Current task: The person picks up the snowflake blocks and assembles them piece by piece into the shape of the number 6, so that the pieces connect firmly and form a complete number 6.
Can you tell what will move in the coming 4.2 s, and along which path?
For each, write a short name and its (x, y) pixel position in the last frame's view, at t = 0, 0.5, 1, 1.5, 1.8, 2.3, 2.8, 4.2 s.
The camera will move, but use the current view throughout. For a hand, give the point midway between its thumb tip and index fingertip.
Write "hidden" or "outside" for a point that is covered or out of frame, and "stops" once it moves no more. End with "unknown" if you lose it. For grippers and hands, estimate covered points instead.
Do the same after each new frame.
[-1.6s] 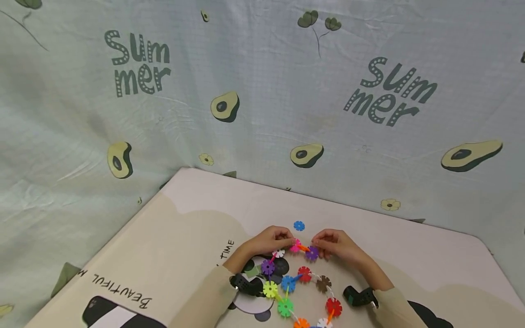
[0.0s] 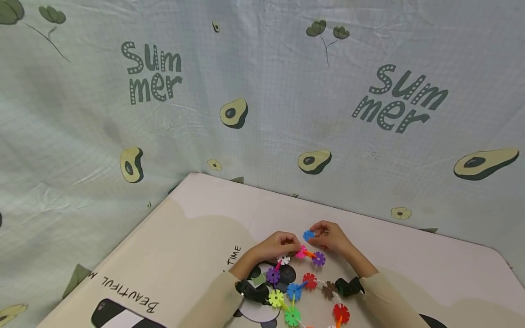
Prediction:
purple snowflake block: (319, 259) (319, 259) (319, 259) (319, 259) (319, 259) (319, 259) (319, 259) (344, 247)
blue snowflake block: (308, 235) (314, 240) (320, 247) (326, 252) (329, 256) (330, 261) (329, 263) (350, 252)
multicolored snowflake block assembly: (300, 287) (301, 286) (301, 286) (300, 285) (301, 285) (301, 284) (301, 285) (317, 263)
left hand: (296, 250) (298, 250) (298, 249) (297, 248) (296, 248) (298, 248) (298, 250) (293, 233)
right hand: (306, 236) (312, 239) (318, 247) (325, 255) (328, 259) (331, 263) (330, 265) (348, 256)

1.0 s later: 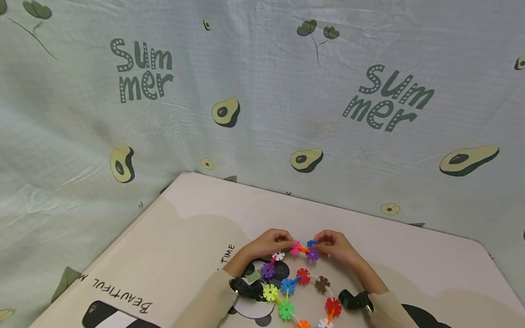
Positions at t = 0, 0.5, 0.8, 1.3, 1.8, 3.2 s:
purple snowflake block: (313, 254) (313, 254) (313, 254) (313, 254) (313, 254) (336, 244)
blue snowflake block: (313, 244) (318, 248) (322, 253) (322, 257) (321, 259) (342, 248)
multicolored snowflake block assembly: (294, 282) (293, 282) (294, 282) (294, 281) (294, 282) (309, 260)
left hand: (290, 246) (290, 246) (289, 245) (291, 245) (291, 247) (286, 231)
right hand: (310, 244) (317, 251) (320, 256) (323, 259) (322, 262) (339, 253)

